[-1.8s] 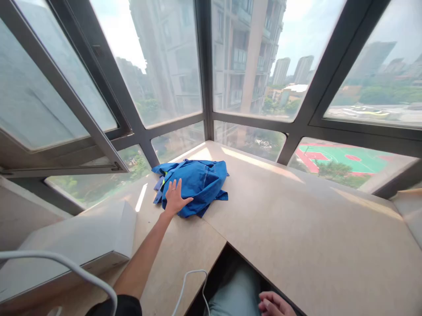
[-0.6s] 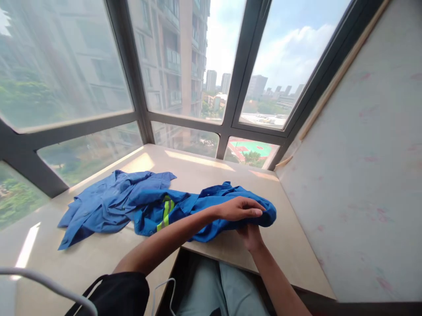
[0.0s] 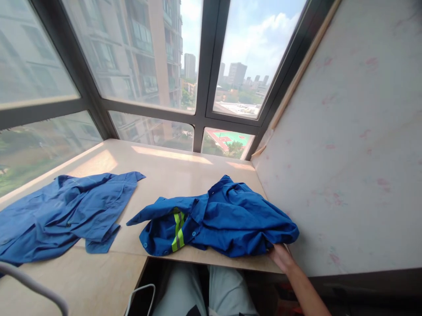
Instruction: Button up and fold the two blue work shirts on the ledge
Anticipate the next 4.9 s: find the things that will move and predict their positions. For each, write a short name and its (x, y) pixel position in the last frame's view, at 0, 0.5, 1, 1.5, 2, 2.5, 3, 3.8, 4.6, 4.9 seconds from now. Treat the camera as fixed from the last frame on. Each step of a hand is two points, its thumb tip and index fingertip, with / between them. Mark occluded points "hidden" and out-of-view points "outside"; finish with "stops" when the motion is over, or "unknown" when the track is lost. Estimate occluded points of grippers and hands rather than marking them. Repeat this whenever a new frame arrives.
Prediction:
blue work shirt with yellow reflective stripes: (218, 221) (226, 220) (221, 224) (231, 225) (226, 226) (235, 222) (225, 237) (214, 222) (212, 226) (213, 226)
right hand: (265, 235)/(262, 235) (270, 261)/(264, 261) (250, 197)/(251, 185) (247, 200)/(243, 193) (244, 206)/(235, 198) (266, 177)/(260, 172) (242, 210)/(237, 199) (260, 173)/(266, 171) (244, 218)/(243, 200) (247, 212)/(245, 205)

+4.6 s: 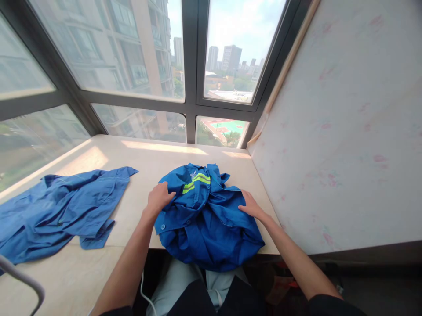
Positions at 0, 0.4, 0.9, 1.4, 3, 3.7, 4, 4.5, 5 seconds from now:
blue work shirt with yellow reflective stripes: (208, 216) (209, 216) (206, 205) (201, 208) (207, 201) (203, 200) (203, 200) (201, 204) (199, 197)
left hand: (175, 191)/(168, 184) (172, 189)/(168, 188) (163, 169)/(145, 165) (168, 209)/(163, 211) unknown
right hand: (239, 206)/(239, 188) (242, 200)/(240, 193) (247, 189)/(246, 177) (241, 211)/(248, 192) (251, 183)/(253, 172) (238, 221)/(232, 209) (241, 201)/(246, 191) (221, 224)/(224, 205) (237, 200)/(235, 203)

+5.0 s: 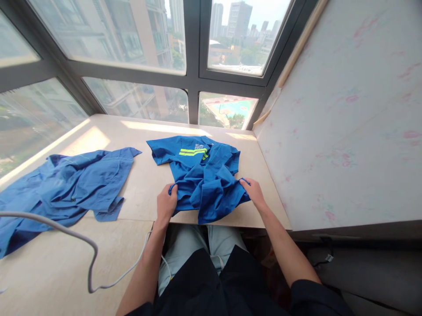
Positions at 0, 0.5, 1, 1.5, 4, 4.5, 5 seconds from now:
blue work shirt with yellow reflective stripes: (203, 177) (205, 178) (209, 179) (208, 189) (203, 186) (204, 188) (206, 190)
left hand: (176, 186)/(176, 185) (165, 199)/(166, 191) (173, 206)/(168, 205) (170, 233)/(167, 222) (131, 160)/(123, 160) (192, 160)/(188, 151) (200, 176)/(194, 166)
right hand: (241, 180)/(239, 183) (255, 185)/(253, 183) (263, 198)/(270, 213) (258, 224)/(260, 229) (244, 164)/(243, 162) (240, 150)/(243, 151) unknown

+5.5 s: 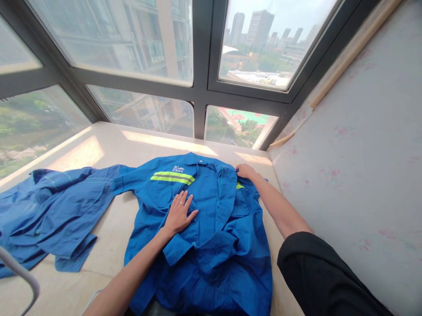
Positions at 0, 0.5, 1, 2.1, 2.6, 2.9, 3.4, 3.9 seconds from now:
blue work shirt with yellow reflective stripes: (202, 224) (203, 225) (203, 225) (198, 229) (201, 221) (212, 212) (205, 225) (206, 223)
left hand: (197, 211)/(193, 195) (197, 210)/(193, 195) (196, 208)/(191, 193) (166, 251)/(164, 226) (149, 198)/(154, 190) (169, 166)/(173, 161) (187, 283)/(197, 272) (189, 249)/(182, 228)
right hand: (239, 172)/(237, 167) (241, 170)/(243, 162) (250, 206)/(251, 196) (239, 288)/(233, 265) (234, 249)/(238, 233) (238, 241)/(245, 228) (233, 264)/(233, 248) (242, 249)/(232, 231)

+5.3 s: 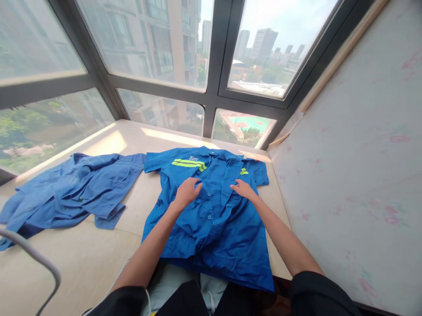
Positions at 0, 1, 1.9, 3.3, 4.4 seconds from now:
blue work shirt with yellow reflective stripes: (211, 209) (212, 207) (209, 205) (208, 205) (209, 197)
left hand: (201, 185)/(200, 181) (215, 165)/(214, 165) (204, 235)/(205, 219) (161, 257)/(172, 250) (195, 249)/(200, 243)
right hand: (231, 186)/(234, 182) (236, 174)/(239, 177) (220, 189)/(221, 179) (232, 205)/(233, 195) (220, 206)/(224, 195)

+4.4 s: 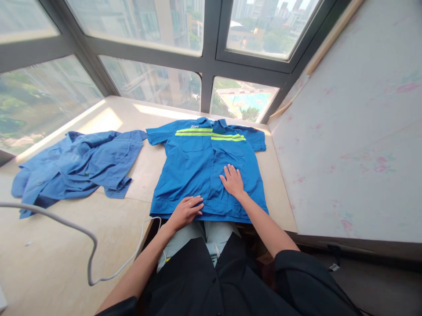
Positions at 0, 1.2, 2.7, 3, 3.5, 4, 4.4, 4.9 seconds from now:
left hand: (200, 211)/(204, 206) (205, 208)/(205, 194) (201, 208)/(199, 207) (199, 207)/(199, 208) (199, 207)/(197, 205) (202, 208)/(200, 206) (206, 208)/(203, 204) (202, 204)/(202, 198)
right hand: (221, 176)/(224, 167) (212, 208)/(211, 195) (218, 198)/(213, 188) (218, 199)/(208, 195) (216, 203)/(209, 197) (217, 199)/(215, 199) stops

